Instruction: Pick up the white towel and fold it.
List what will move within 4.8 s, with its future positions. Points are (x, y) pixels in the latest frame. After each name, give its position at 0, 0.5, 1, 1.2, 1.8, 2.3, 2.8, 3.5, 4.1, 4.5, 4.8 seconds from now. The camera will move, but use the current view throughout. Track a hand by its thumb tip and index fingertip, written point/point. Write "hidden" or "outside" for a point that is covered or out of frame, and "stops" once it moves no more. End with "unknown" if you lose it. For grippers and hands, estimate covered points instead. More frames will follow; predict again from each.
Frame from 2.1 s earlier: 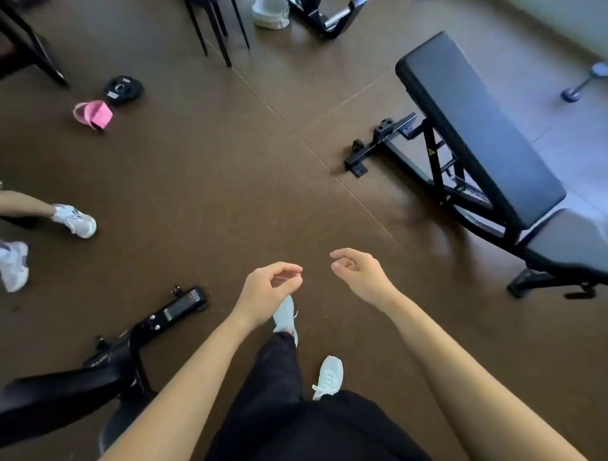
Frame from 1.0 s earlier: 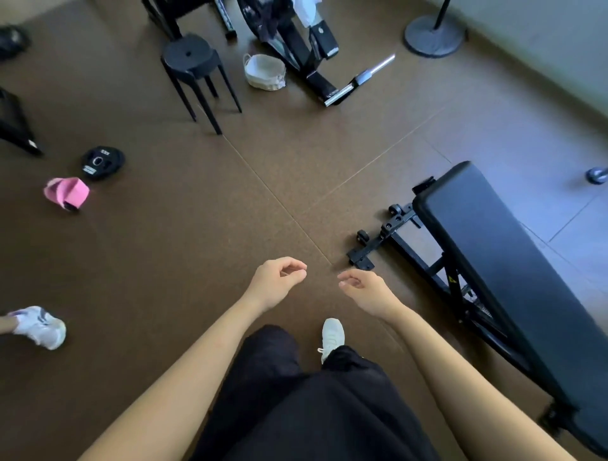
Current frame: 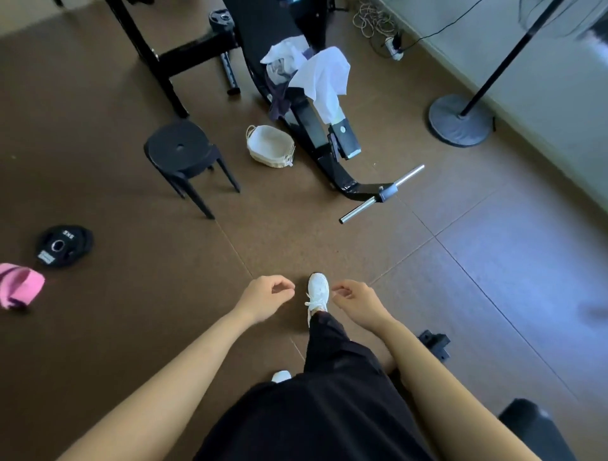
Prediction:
white towel: (288, 53) (288, 53) (288, 53) (288, 53) (288, 53) (297, 52) (293, 43) (270, 25) (239, 35) (225, 58) (228, 59)
left hand: (291, 293)/(294, 293) (284, 165)/(286, 166) (255, 63)/(258, 65) (263, 35)/(267, 37) (298, 15)/(300, 19) (283, 47)/(287, 50) (282, 33)/(282, 37) (273, 15)/(270, 20) (233, 1)/(225, 12) (218, 18)/(210, 28) (221, 40)/(211, 40)
right hand: (335, 296)/(331, 292) (325, 159)/(323, 163) (294, 66)/(293, 71) (300, 41)/(299, 47) (316, 30)/(320, 34) (292, 55)/(296, 60) (298, 51)/(296, 48) (275, 0)/outside (240, 51)/(240, 51) (239, 73)/(238, 73) (236, 54)/(237, 54)

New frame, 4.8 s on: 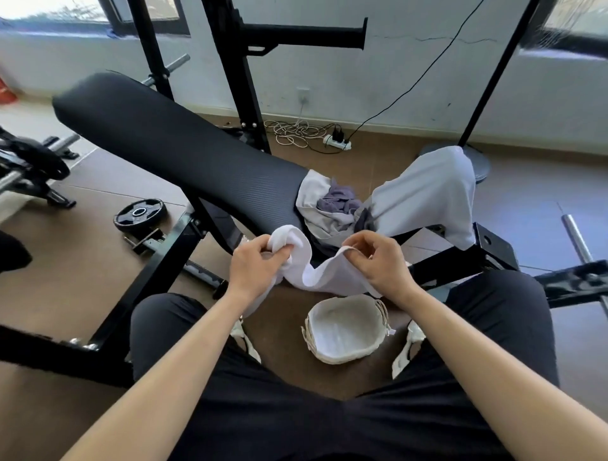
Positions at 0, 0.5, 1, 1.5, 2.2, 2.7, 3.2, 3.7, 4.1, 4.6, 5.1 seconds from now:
white towel: (312, 268) (326, 330) (323, 309) (334, 325) (330, 309) (320, 322) (319, 306) (317, 318) (320, 324) (307, 294) (316, 288)
left hand: (289, 245)/(274, 260) (334, 304)/(332, 299) (304, 288)/(305, 287) (323, 297)/(322, 282) (313, 288)/(314, 289) (321, 288)/(325, 284) (316, 285)/(318, 278) (319, 292)/(323, 286) (306, 288)/(311, 284) (278, 259)/(282, 255) (271, 259)/(276, 256)
right hand: (346, 251)/(346, 250) (329, 293)/(334, 293) (349, 283)/(354, 289) (330, 293)/(324, 279) (336, 287)/(336, 288) (328, 286)/(326, 282) (326, 294)/(318, 283) (329, 290)/(325, 273) (326, 306)/(325, 301) (344, 296)/(342, 296) (377, 281)/(376, 284)

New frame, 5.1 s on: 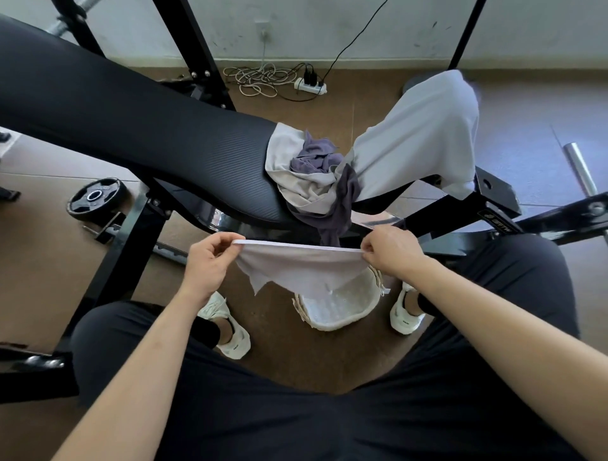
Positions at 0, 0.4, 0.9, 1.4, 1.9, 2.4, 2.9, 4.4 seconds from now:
white towel: (299, 266) (307, 269) (313, 273) (298, 260) (301, 277) (311, 278) (319, 272) (305, 285)
left hand: (239, 243)/(244, 239) (240, 251)/(246, 248) (241, 260)/(247, 257) (228, 248)/(232, 242) (245, 252)/(247, 255) (306, 259)/(305, 259) (307, 252)/(326, 246) (298, 248)/(301, 247)
right hand: (368, 251)/(367, 255) (367, 235)/(365, 233) (366, 244)/(360, 235) (364, 244)/(358, 228) (345, 246)/(351, 250) (320, 257)/(321, 249) (317, 259)/(322, 241) (320, 268)/(308, 248)

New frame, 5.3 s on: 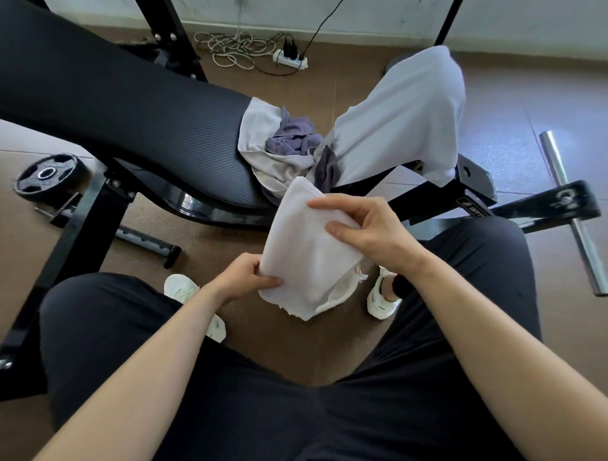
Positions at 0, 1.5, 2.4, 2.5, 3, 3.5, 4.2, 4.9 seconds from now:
white towel: (306, 249) (321, 229) (285, 254) (283, 255) (289, 248) (294, 255) (264, 263) (280, 248)
left hand: (282, 281)/(285, 271) (264, 258)/(263, 258) (270, 239)/(269, 232) (271, 241)/(271, 232) (276, 243)/(286, 228) (272, 244)/(264, 209) (264, 231)/(252, 227) (283, 250)/(270, 212)
right hand: (329, 224)/(312, 202) (379, 198)/(369, 173) (297, 250)/(284, 233) (295, 253)/(280, 235) (286, 247)/(306, 220) (310, 241)/(296, 223) (306, 259)/(275, 236) (306, 239)/(295, 220)

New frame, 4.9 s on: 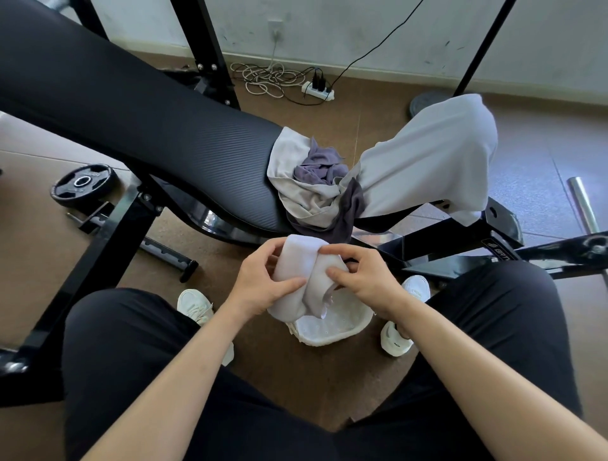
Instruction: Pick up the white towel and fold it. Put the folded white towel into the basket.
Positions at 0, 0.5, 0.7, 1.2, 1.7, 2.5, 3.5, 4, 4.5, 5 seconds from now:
white towel: (304, 278) (317, 287) (311, 289) (316, 259) (311, 259) (305, 255) (311, 273) (303, 262) (314, 294) (308, 309)
left hand: (307, 279)/(297, 241) (308, 286)/(320, 257) (304, 288)/(318, 258) (298, 270)/(292, 242) (274, 245)/(278, 233) (283, 262)/(275, 246) (316, 274)/(308, 260) (310, 262)/(297, 251) (294, 277)/(288, 261) (281, 284)/(279, 275)
right hand: (330, 271)/(321, 251) (325, 258)/(320, 271) (327, 268)/(322, 273) (348, 249)/(340, 251) (344, 254)/(337, 254) (333, 254)/(336, 243) (316, 260)/(328, 224) (305, 280)/(310, 239) (316, 298)/(316, 271) (308, 313)/(304, 292)

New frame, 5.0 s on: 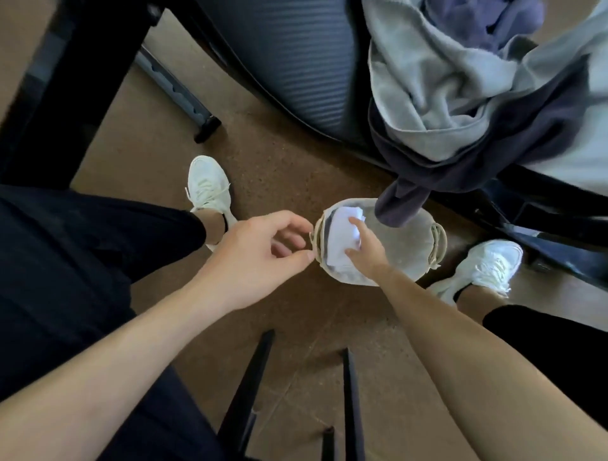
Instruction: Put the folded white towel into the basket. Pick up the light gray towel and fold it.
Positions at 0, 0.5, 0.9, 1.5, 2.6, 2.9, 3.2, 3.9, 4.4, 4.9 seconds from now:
light gray towel: (437, 86) (437, 86) (437, 86) (460, 38) hidden hidden hidden outside (463, 427) (416, 431)
left hand: (313, 249)/(315, 226) (306, 255)/(309, 234) (315, 249)/(318, 229) (413, 103)/(425, 40) unknown
right hand: (342, 246)/(346, 216) (331, 252)/(331, 221) (340, 250)/(339, 223) (508, 104)/(541, 56) outside unknown

